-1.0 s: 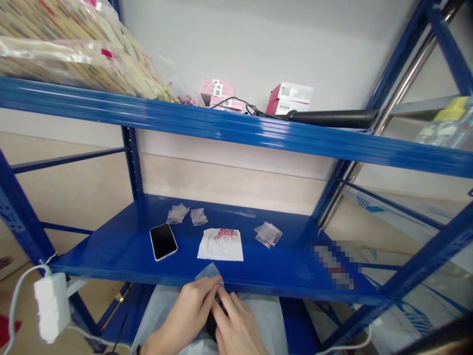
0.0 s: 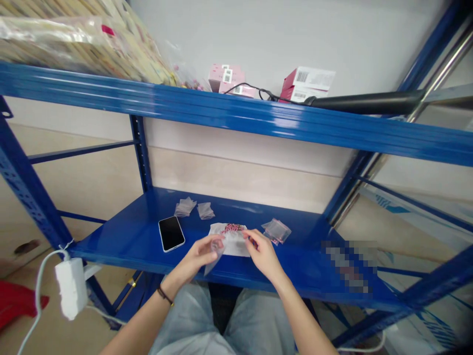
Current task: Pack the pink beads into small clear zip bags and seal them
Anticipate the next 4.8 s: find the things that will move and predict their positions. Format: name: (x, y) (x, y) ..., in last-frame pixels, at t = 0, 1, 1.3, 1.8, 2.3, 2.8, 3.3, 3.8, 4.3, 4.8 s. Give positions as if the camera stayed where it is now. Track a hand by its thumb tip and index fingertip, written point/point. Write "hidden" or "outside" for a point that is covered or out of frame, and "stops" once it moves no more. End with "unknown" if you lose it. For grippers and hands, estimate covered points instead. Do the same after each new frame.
small clear zip bag: (214, 255) (219, 237) (218, 236) (216, 237) (202, 234) (200, 234) (204, 234) stops
left hand: (219, 255)/(225, 240) (225, 239)/(226, 229) (225, 237)/(226, 228) (225, 235)/(227, 227) (204, 228)/(205, 224) (203, 228)/(204, 225) (207, 230)/(209, 225) (208, 227)/(212, 224) (200, 227)/(209, 224) (200, 227)/(211, 224)
right hand: (249, 241)/(241, 235) (234, 227)/(232, 230) (235, 227)/(232, 230) (223, 228)/(221, 231) (218, 221)/(215, 218) (217, 221)/(214, 224) (211, 218)/(208, 221) (230, 224)/(224, 226) (225, 231)/(222, 233) (227, 229)/(225, 232)

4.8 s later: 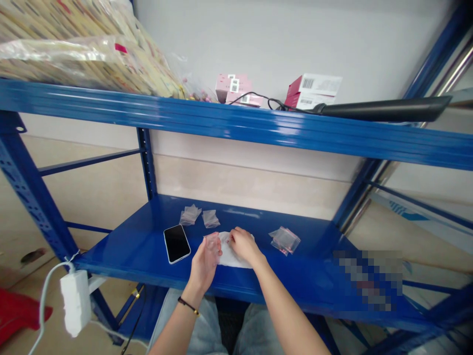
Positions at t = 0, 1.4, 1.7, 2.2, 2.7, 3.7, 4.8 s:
small clear zip bag: (214, 248) (219, 247) (219, 247) (220, 247) (220, 247) (234, 287) (237, 336)
left hand: (207, 237)/(218, 234) (215, 239)/(224, 237) (216, 239)/(224, 238) (217, 240)/(225, 239) (217, 239)/(225, 238) (239, 276)/(241, 276) (228, 315)/(227, 326)
right hand: (234, 238)/(232, 241) (238, 239)/(231, 235) (238, 238)/(232, 237) (234, 234)/(232, 239) (232, 235)/(231, 238) (241, 275)/(238, 283) (247, 312)/(251, 326)

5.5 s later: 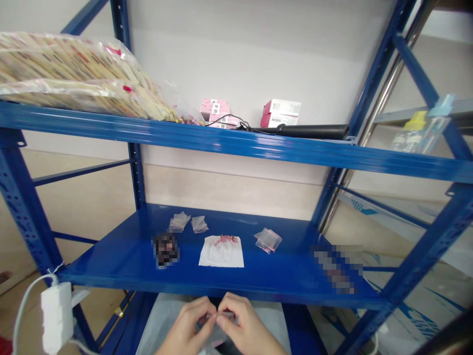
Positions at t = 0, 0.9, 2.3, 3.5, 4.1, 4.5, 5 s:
small clear zip bag: (217, 330) (266, 237) stops
small clear zip bag: (199, 224) (200, 222) (216, 298) (205, 246) (208, 245) (208, 245) (204, 247)
left hand: (217, 315)/(213, 329) (198, 225)/(202, 222) (220, 315)/(224, 285) (209, 246)/(207, 235) (211, 249)/(211, 238) (212, 247)/(213, 238) (208, 246)/(209, 237)
right hand: (219, 316)/(222, 326) (270, 230)/(271, 236) (233, 323)/(214, 313) (220, 245)/(216, 246) (219, 241)/(216, 245) (218, 231)/(214, 234) (225, 236)/(219, 236)

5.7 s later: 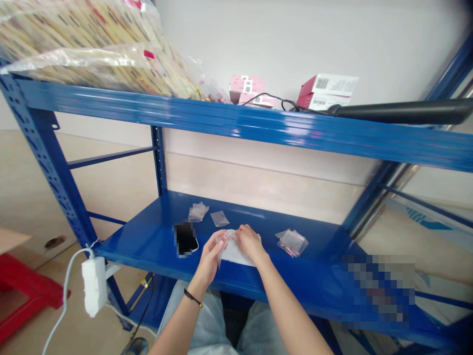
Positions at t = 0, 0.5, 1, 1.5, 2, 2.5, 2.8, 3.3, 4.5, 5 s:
small clear zip bag: (222, 244) (222, 243) (223, 243) (220, 242) (222, 243) (220, 243) (221, 242) (220, 243) (222, 244) (242, 309)
left hand: (223, 240)/(225, 232) (223, 240)/(225, 232) (221, 238)/(225, 231) (215, 236)/(223, 232) (217, 237)/(225, 232) (217, 236)/(224, 233) (217, 237)/(224, 233) (216, 237)/(224, 233) (217, 237)/(226, 235) (245, 289)/(246, 303)
right hand: (240, 235)/(236, 241) (241, 229)/(236, 233) (226, 228)/(221, 230) (236, 236)/(230, 234) (230, 224)/(226, 222) (248, 223)/(243, 222) (244, 227)/(241, 228) (241, 230)/(241, 232) (229, 234)/(221, 236) (253, 303)/(253, 312)

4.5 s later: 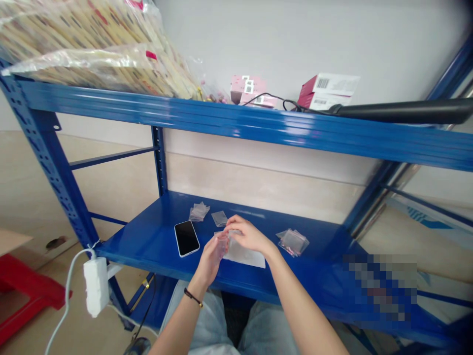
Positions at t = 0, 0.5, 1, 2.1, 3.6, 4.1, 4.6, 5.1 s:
small clear zip bag: (223, 244) (243, 307) (243, 313) (243, 307) (294, 240) stops
small clear zip bag: (220, 218) (220, 218) (220, 218) (220, 218) (247, 281) (239, 300) (237, 314) (233, 238)
left hand: (218, 237)/(227, 235) (246, 289)/(247, 302) (243, 300)/(242, 312) (248, 292)/(248, 301) (251, 295)/(262, 294) (239, 308)/(248, 290) (241, 354)/(246, 302) (234, 234)/(236, 230)
right hand: (230, 234)/(222, 235) (254, 302)/(255, 311) (256, 308)/(256, 316) (249, 289)/(250, 300) (262, 328)/(244, 315) (241, 323)/(231, 310) (254, 343)/(239, 339) (250, 236)/(246, 236)

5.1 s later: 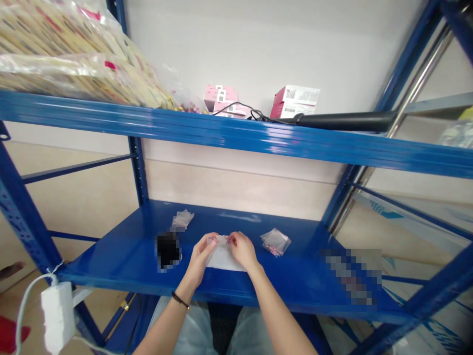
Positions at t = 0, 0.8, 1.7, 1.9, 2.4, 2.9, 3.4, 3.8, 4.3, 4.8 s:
right hand: (235, 241)/(231, 241) (231, 239)/(229, 242) (232, 239)/(229, 241) (229, 234)/(226, 236) (228, 229)/(222, 231) (228, 236)/(222, 236) (225, 239)/(223, 245) (215, 233)/(211, 232) (225, 235)/(221, 236) (220, 228)/(216, 227)

